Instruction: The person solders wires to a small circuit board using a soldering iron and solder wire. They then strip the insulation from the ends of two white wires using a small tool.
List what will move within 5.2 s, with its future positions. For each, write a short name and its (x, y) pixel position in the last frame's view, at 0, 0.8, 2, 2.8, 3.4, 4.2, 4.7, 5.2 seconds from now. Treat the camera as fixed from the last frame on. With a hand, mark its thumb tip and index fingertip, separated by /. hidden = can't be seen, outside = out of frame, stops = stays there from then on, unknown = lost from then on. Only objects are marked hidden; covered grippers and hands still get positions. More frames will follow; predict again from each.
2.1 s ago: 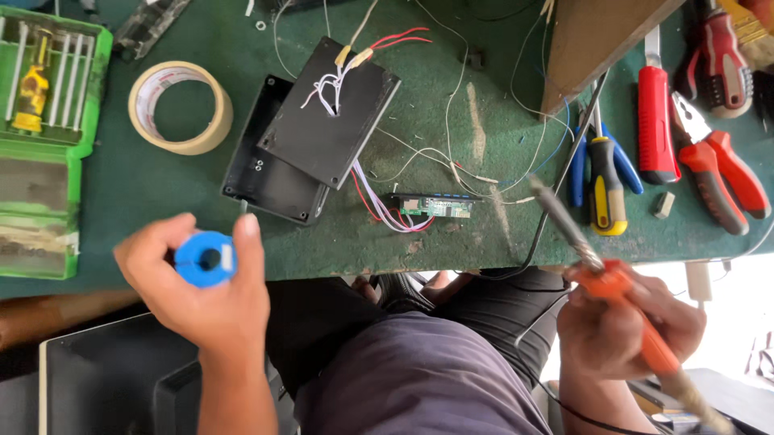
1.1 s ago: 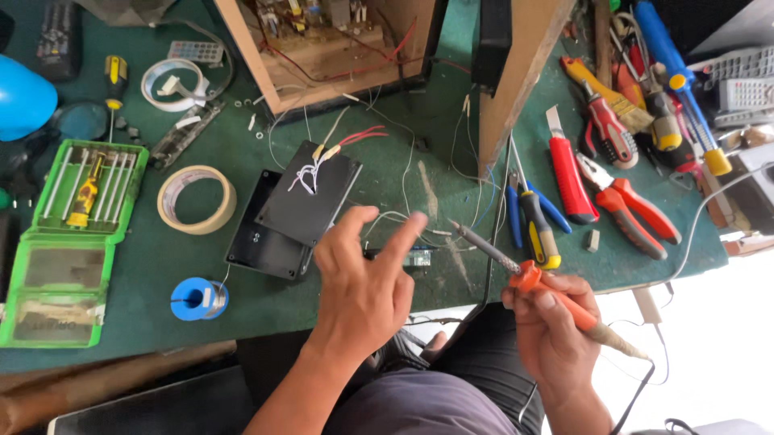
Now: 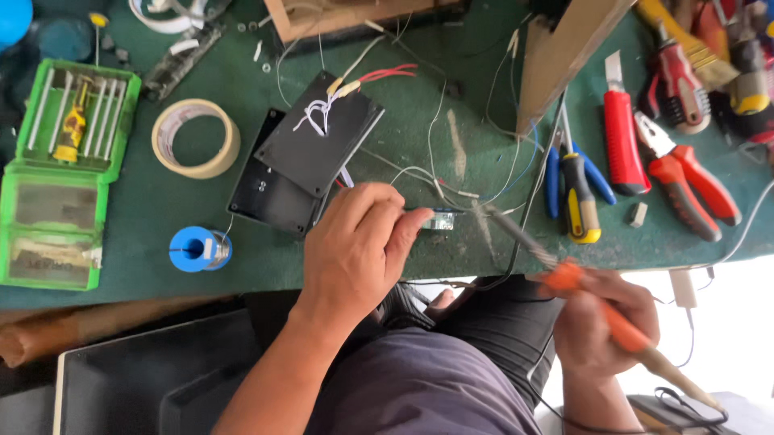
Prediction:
orange-handled soldering iron: (580, 288) (531, 298) (517, 298) (518, 301) (516, 298) (517, 300) (512, 298) (558, 293)
left hand: (421, 213)/(400, 213) (403, 231)/(412, 206) stops
right hand: (584, 295)/(593, 288) (531, 306)/(540, 296) (513, 303)/(520, 296) (517, 306)/(519, 300) (514, 307)/(517, 299) (515, 308)/(518, 301) (509, 307)/(514, 298) (576, 309)/(581, 297)

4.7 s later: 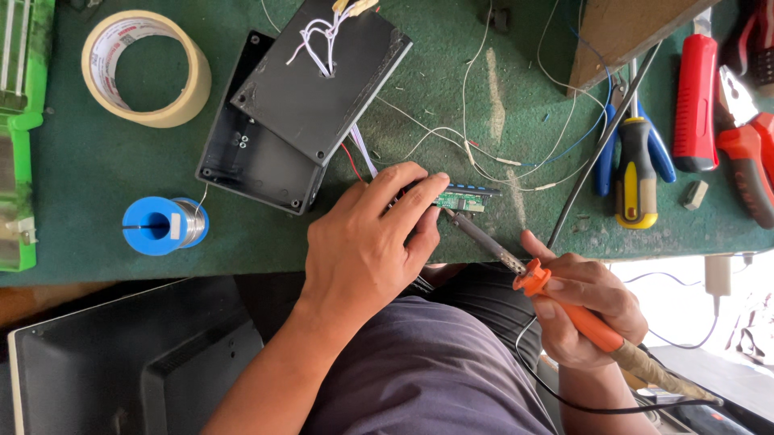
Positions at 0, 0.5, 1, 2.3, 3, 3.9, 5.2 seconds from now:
orange-handled soldering iron: (549, 289) (605, 286) (640, 251) (619, 188) (602, 224) outside outside
small green circuit board: (452, 199) (453, 199) (457, 197) (494, 212) (474, 204) hidden (406, 200)
white wire with taped joint: (340, 7) (340, 7) (340, 7) (340, 7) (340, 7) (340, 7) (304, 3)
left hand: (426, 202)/(442, 177) (426, 205)/(443, 176) (414, 213)/(430, 171) (464, 226)/(458, 219) (446, 212)/(451, 215) (397, 186)/(386, 171) (271, 45)/(268, 12)
right hand: (544, 299)/(552, 290) (628, 308)/(630, 292) (620, 260)/(624, 247) (532, 213)/(584, 209) (512, 248)/(541, 217) outside (403, 0)/outside

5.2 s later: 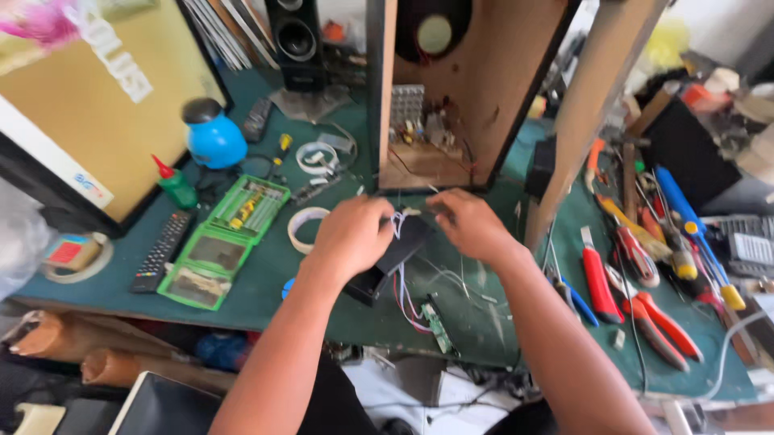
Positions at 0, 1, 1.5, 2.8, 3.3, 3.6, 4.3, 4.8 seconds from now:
white wire with taped joint: (394, 217) (399, 218) (400, 181) (417, 205) (414, 212) (417, 208) (418, 207) (427, 203)
left hand: (386, 224)/(386, 216) (400, 206)/(400, 209) (410, 185)/(413, 186) (416, 202)/(417, 184) (415, 209)/(415, 193) (415, 204)/(415, 192) (420, 205)/(422, 191) (427, 209)/(431, 192)
right hand: (437, 220)/(429, 208) (434, 245)/(455, 244) (432, 223)/(437, 225) (426, 211)/(428, 211) (424, 214)/(427, 213) (423, 210)/(421, 213) (424, 213)/(422, 214) (438, 205)/(435, 208)

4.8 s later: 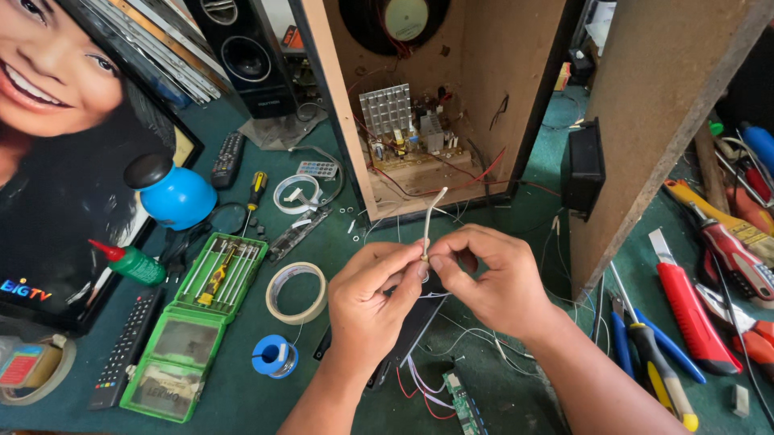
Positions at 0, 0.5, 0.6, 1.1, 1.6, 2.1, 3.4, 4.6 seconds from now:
white wire with taped joint: (426, 250) (434, 260) (432, 263) (432, 269) (423, 261) (435, 275) (404, 247) (410, 244)
left hand: (423, 268)/(423, 247) (430, 278)/(431, 254) (429, 278)/(432, 254) (437, 283)/(433, 260) (427, 266)/(420, 254) (430, 270)/(436, 266) (400, 241)/(393, 238) (400, 237)/(391, 233)
right hand: (439, 257)/(435, 262) (446, 263)/(443, 269) (440, 260)/(441, 272) (436, 270)/(428, 280) (437, 266)/(433, 261) (443, 266)/(443, 267) (423, 274)/(418, 265) (430, 257)/(424, 258)

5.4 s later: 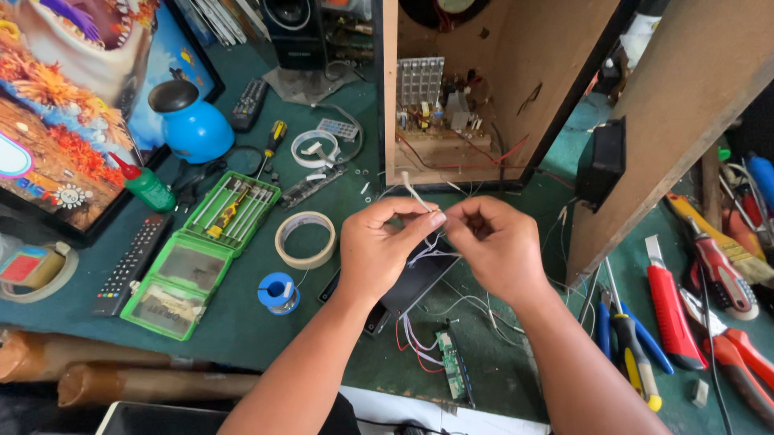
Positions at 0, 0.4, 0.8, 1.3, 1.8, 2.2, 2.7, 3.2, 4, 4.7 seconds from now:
white wire with taped joint: (435, 215) (442, 221) (430, 215) (430, 214) (442, 223) (444, 226) (441, 219) (442, 226) (441, 225) (454, 217)
left hand: (443, 217)/(433, 208) (446, 224)/(440, 218) (430, 211)/(420, 204) (430, 208)/(418, 201) (445, 222)/(435, 214) (438, 222)/(438, 215) (437, 217)/(436, 207) (438, 223)/(436, 206) (441, 229)/(434, 211) (430, 216)/(426, 199)
right hand: (447, 222)/(447, 219) (456, 222)/(455, 227) (461, 214)/(455, 215) (450, 222)/(446, 219) (452, 223)/(452, 223) (452, 227)/(447, 238) (453, 217)/(448, 217) (452, 218)/(444, 229) (450, 218)/(445, 227) (464, 207)/(454, 215)

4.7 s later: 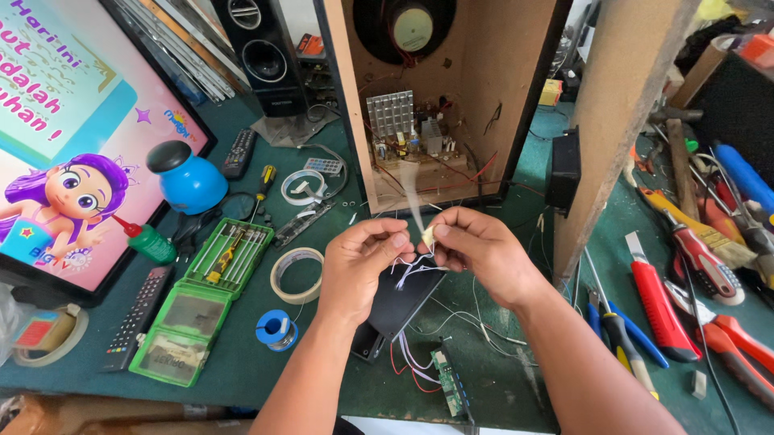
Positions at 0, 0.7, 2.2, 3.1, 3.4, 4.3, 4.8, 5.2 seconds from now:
left hand: (406, 238)/(402, 223) (404, 235)/(400, 230) (411, 239)/(406, 237) (412, 243)/(406, 236) (420, 249)/(407, 234) (411, 237)/(410, 229) (407, 241)/(413, 220) (406, 233)/(405, 221)
right hand: (435, 227)/(428, 235) (446, 216)/(431, 228) (423, 240)/(419, 241) (424, 239)/(419, 241) (428, 236)/(422, 237) (428, 239)/(422, 237) (434, 234)/(430, 238) (439, 239)/(427, 231)

